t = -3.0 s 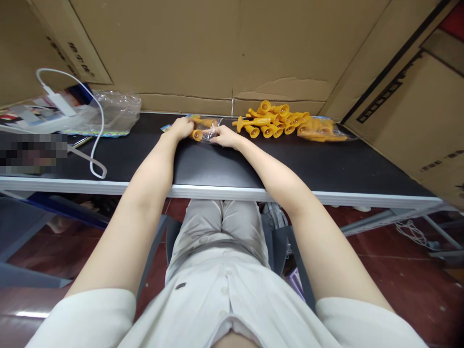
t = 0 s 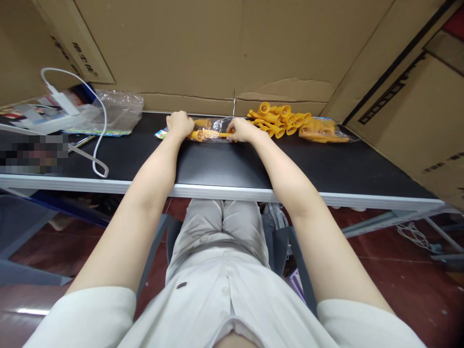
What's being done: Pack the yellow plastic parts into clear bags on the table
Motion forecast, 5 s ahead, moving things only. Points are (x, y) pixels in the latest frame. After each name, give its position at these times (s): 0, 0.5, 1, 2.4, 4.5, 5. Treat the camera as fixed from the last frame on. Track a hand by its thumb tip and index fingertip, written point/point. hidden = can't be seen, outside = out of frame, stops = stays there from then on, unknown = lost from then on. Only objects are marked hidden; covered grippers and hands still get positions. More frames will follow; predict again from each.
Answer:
yellow plastic horn-shaped part: (219, 134) (230, 129) (225, 127) (212, 128) hidden hidden
yellow plastic horn-shaped part: hidden hidden hidden hidden (226, 129) (215, 129)
right hand: (228, 140)/(227, 139) (236, 136)/(234, 133) (234, 133)/(231, 127) (221, 134)/(216, 132) (237, 136)/(231, 132) (225, 135)/(222, 135)

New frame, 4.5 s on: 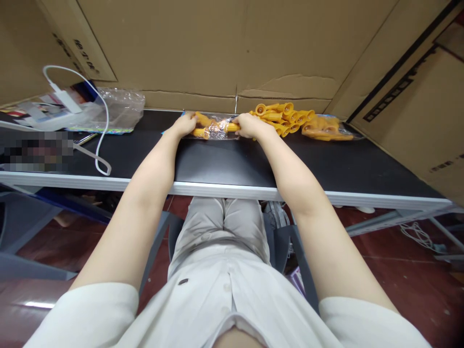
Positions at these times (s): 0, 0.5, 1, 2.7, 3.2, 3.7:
yellow plastic horn-shaped part: (228, 127) (217, 127) (214, 129) hidden hidden hidden
yellow plastic horn-shaped part: hidden hidden hidden (260, 113) (261, 97) (246, 119)
left hand: (196, 117)/(197, 115) (201, 109)/(204, 118) stops
right hand: (238, 133)/(232, 130) (226, 132)/(224, 133) (221, 133)/(222, 131) (259, 122)/(254, 106) (255, 99)/(256, 89) (236, 122)/(238, 107)

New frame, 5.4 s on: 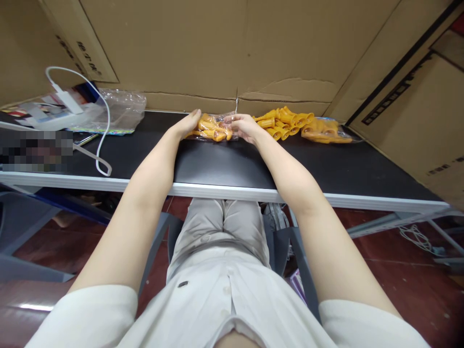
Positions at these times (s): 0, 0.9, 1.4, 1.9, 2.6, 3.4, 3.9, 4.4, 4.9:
clear plastic bag with colorful header: (212, 128) (211, 130) (210, 129) (214, 130) (221, 138) (219, 140) (217, 142) stops
right hand: (224, 128)/(224, 120) (225, 131)/(224, 127) (216, 125)/(223, 129) (244, 111)/(243, 114) (239, 118)/(238, 121) (238, 122)/(239, 121) (244, 128)/(239, 124) (245, 132)/(240, 127) (230, 125)/(237, 124)

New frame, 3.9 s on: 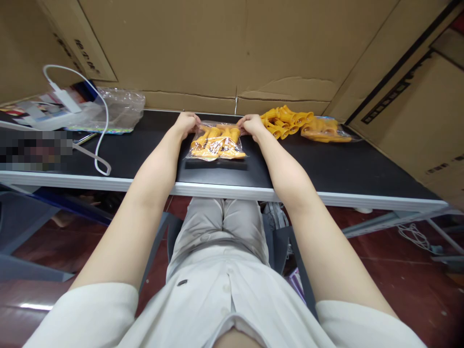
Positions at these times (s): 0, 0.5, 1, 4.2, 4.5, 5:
clear plastic bag with colorful header: (217, 141) (218, 142) (215, 143) (334, 121) (334, 122) (328, 121)
left hand: (200, 127)/(199, 120) (202, 129)/(202, 122) (208, 119)/(209, 110) (194, 124)/(192, 111) (193, 124)/(194, 113) (184, 131)/(171, 114)
right hand: (244, 127)/(239, 123) (244, 131)/(240, 127) (229, 124)/(237, 123) (295, 109)/(313, 90) (321, 126)/(345, 120) (251, 127)/(248, 119)

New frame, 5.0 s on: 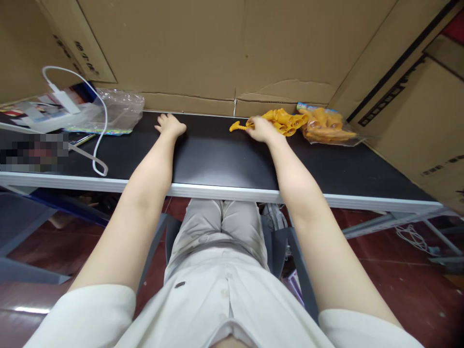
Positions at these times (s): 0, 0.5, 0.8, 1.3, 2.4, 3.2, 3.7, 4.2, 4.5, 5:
clear plastic bag with colorful header: hidden (110, 114) (110, 114) (117, 113) (187, 119) (196, 121) (195, 123) (192, 123) (190, 123) (194, 123)
yellow plastic horn-shaped part: (244, 127) (244, 127) (244, 127) (244, 127) (244, 127) (246, 130) (234, 120) (232, 133) (234, 132) (232, 128)
left hand: (183, 132)/(170, 115) (173, 123)/(153, 128) (173, 125)/(147, 126) (169, 128)/(152, 123) (197, 135)/(194, 136) (197, 132)/(195, 131) (196, 132)/(191, 128) unknown
right hand: (250, 128)/(247, 120) (246, 136)/(243, 129) (245, 136)/(243, 128) (246, 136)/(242, 128) (247, 134)/(242, 129) (247, 135)/(252, 131) (239, 127)/(241, 120) (236, 139)/(240, 135) (240, 138)/(243, 135) (231, 133)/(236, 129)

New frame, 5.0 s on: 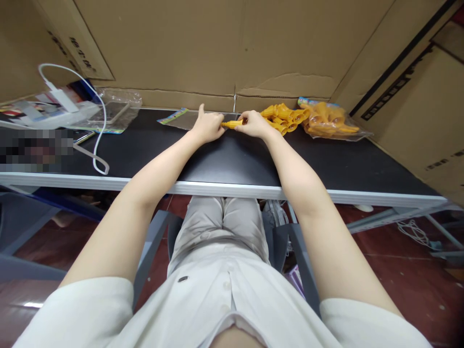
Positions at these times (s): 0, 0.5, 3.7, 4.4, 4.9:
clear plastic bag with colorful header: (193, 120) (195, 122) (219, 123) stops
yellow plastic horn-shaped part: (232, 124) (232, 122) (208, 124) stops
left hand: (222, 128)/(225, 125) (227, 133)/(228, 128) (190, 122)/(193, 120) (200, 121)/(207, 122) unknown
right hand: (231, 130)/(236, 125) (233, 126)/(235, 122) (218, 134)/(219, 128) stops

